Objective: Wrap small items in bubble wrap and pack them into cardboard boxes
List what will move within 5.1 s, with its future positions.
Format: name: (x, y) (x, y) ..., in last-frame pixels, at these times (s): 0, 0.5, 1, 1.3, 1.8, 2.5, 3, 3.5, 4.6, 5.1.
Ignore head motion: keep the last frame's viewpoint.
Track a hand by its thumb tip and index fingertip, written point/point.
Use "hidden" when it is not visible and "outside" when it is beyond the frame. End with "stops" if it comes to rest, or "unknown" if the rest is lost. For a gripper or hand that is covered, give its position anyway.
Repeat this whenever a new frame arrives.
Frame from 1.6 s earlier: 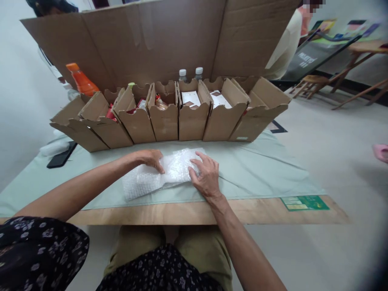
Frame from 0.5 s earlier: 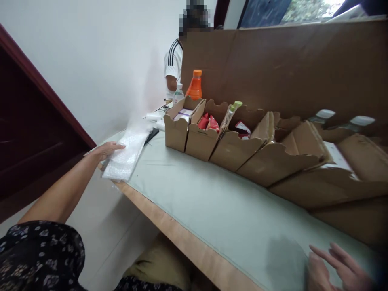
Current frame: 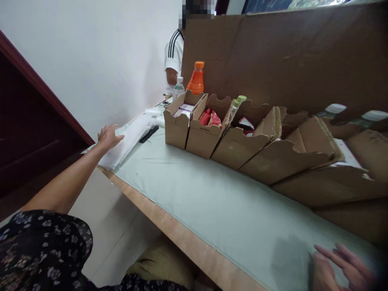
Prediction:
cardboard box with red snack packets: outside outside outside outside outside (309, 232) (341, 237) (366, 247) outside outside
left hand: (126, 136)/(119, 128) (140, 155)/(139, 141) (245, 230)/(250, 218) (243, 233)/(249, 221) (248, 235)/(250, 219) (269, 244)/(269, 218) (297, 258)/(301, 220) unknown

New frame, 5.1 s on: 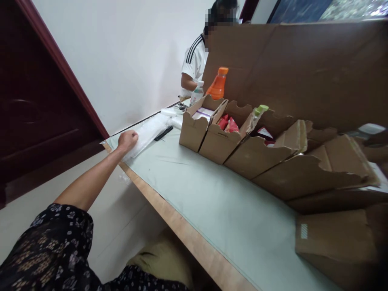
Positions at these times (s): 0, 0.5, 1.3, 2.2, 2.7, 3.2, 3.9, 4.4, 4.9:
cardboard box with red snack packets: (346, 247) (346, 247) (346, 247) (346, 247) (346, 247) (346, 247) (346, 247) (346, 247) outside
small bubble wrap sheet: hidden (181, 169) (271, 273) (277, 271) (275, 274) (272, 268) (276, 275) outside hidden
left hand: (136, 136)/(138, 138) (187, 170)/(186, 173) (232, 285)/(262, 275) (239, 257)/(257, 249) (253, 284)/(266, 284) (257, 264)/(260, 255) (251, 263)/(247, 235) outside outside

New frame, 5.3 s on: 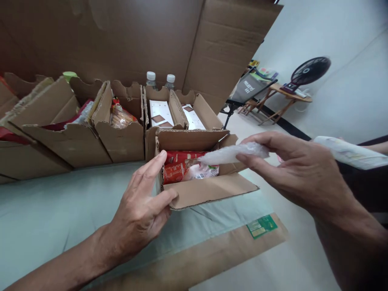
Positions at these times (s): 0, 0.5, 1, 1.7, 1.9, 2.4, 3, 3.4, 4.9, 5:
cardboard box with red snack packets: (200, 170) (202, 174) (201, 171) (198, 169) (194, 169) (114, 222) (175, 263) (261, 216) (235, 135) (235, 135)
small bubble wrap sheet: (233, 154) (181, 160) (178, 171) hidden hidden hidden hidden hidden hidden hidden
left hand: (162, 195)/(175, 196) (163, 193)/(175, 195) (162, 193)/(175, 194) (158, 195)/(147, 157) (176, 193)/(167, 158) (81, 277)/(67, 234) outside outside/(239, 270) (161, 222)/(170, 211) (161, 222)/(169, 211)
right hand: (241, 153)/(241, 148) (178, 155)/(179, 158) (182, 166)/(180, 166) (269, 166)/(267, 155) (221, 181)/(220, 169) (174, 250)/(173, 226) (235, 213)/(216, 183) (275, 222)/(255, 193) (223, 157)/(224, 147) (211, 148)/(212, 132)

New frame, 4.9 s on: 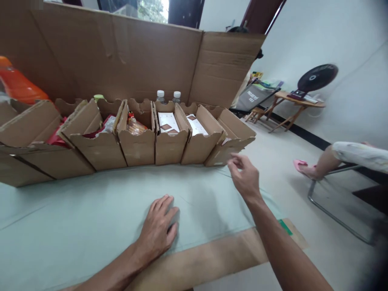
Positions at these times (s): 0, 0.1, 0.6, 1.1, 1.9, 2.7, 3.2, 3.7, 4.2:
cardboard box with red snack packets: (230, 137) (230, 137) (230, 137) (230, 137) (220, 138) (217, 137) (213, 137) stops
cardboard box with white carton: (200, 134) (200, 134) (214, 187) (219, 218) (136, 199) (145, 198) (153, 196) (138, 188) (131, 189)
left hand: (170, 223)/(178, 212) (170, 222)/(178, 212) (158, 200)/(156, 184) (171, 242)/(170, 211) (112, 233)/(107, 224) (111, 231)/(107, 222) (108, 232)/(106, 220) (103, 225)/(102, 216) (105, 225)/(104, 207)
right hand: (225, 160)/(227, 152) (213, 151)/(214, 138) (246, 238)/(237, 231) (241, 263)/(239, 239) (225, 155)/(227, 146) (194, 136)/(186, 138) (191, 168)/(182, 167) (180, 191)/(169, 183) (134, 207)/(152, 189)

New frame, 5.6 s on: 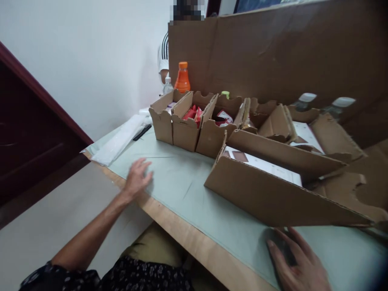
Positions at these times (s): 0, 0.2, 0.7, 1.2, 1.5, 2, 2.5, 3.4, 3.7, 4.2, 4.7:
long bubble wrap strip: hidden hidden (104, 152) (129, 160) (168, 207) (198, 272) (187, 223) (181, 191) (181, 188) (182, 194) (182, 197)
left hand: (150, 174)/(152, 164) (108, 158)/(108, 151) (100, 153)/(99, 153) (125, 168)/(121, 172) (179, 254)/(185, 250) (174, 214)/(174, 209) (187, 173)/(186, 162) (164, 204)/(168, 190) (165, 206)/(169, 190) (165, 212)/(171, 204) (165, 216)/(174, 210)

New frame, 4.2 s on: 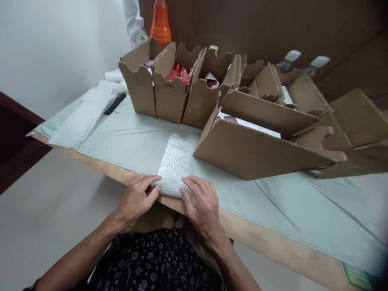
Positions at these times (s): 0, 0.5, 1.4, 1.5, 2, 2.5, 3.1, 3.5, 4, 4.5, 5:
cardboard box with white carton: (258, 139) (258, 139) (258, 139) (258, 139) (258, 139) (258, 139) (258, 139) (258, 139) (258, 139) (241, 183) (302, 214)
long bubble wrap strip: (176, 167) (176, 169) (176, 173) (179, 175) (198, 219) (377, 128) (314, 143) (296, 144) stops
left hand: (160, 186)/(165, 178) (160, 190)/(168, 182) (158, 179)/(157, 170) (157, 186)/(157, 176) (191, 218)/(198, 211) (195, 192)/(201, 187) (195, 193)/(201, 191) (195, 194)/(201, 193) (201, 159)/(196, 136) unknown
right hand: (183, 189)/(176, 182) (179, 192)/(172, 184) (182, 186)/(176, 178) (185, 184)/(181, 176) (197, 228)/(202, 192) outside (323, 134)/(302, 137) (299, 140)/(293, 142) (306, 177)/(307, 162) (266, 213)/(288, 191) (301, 256)/(330, 246)

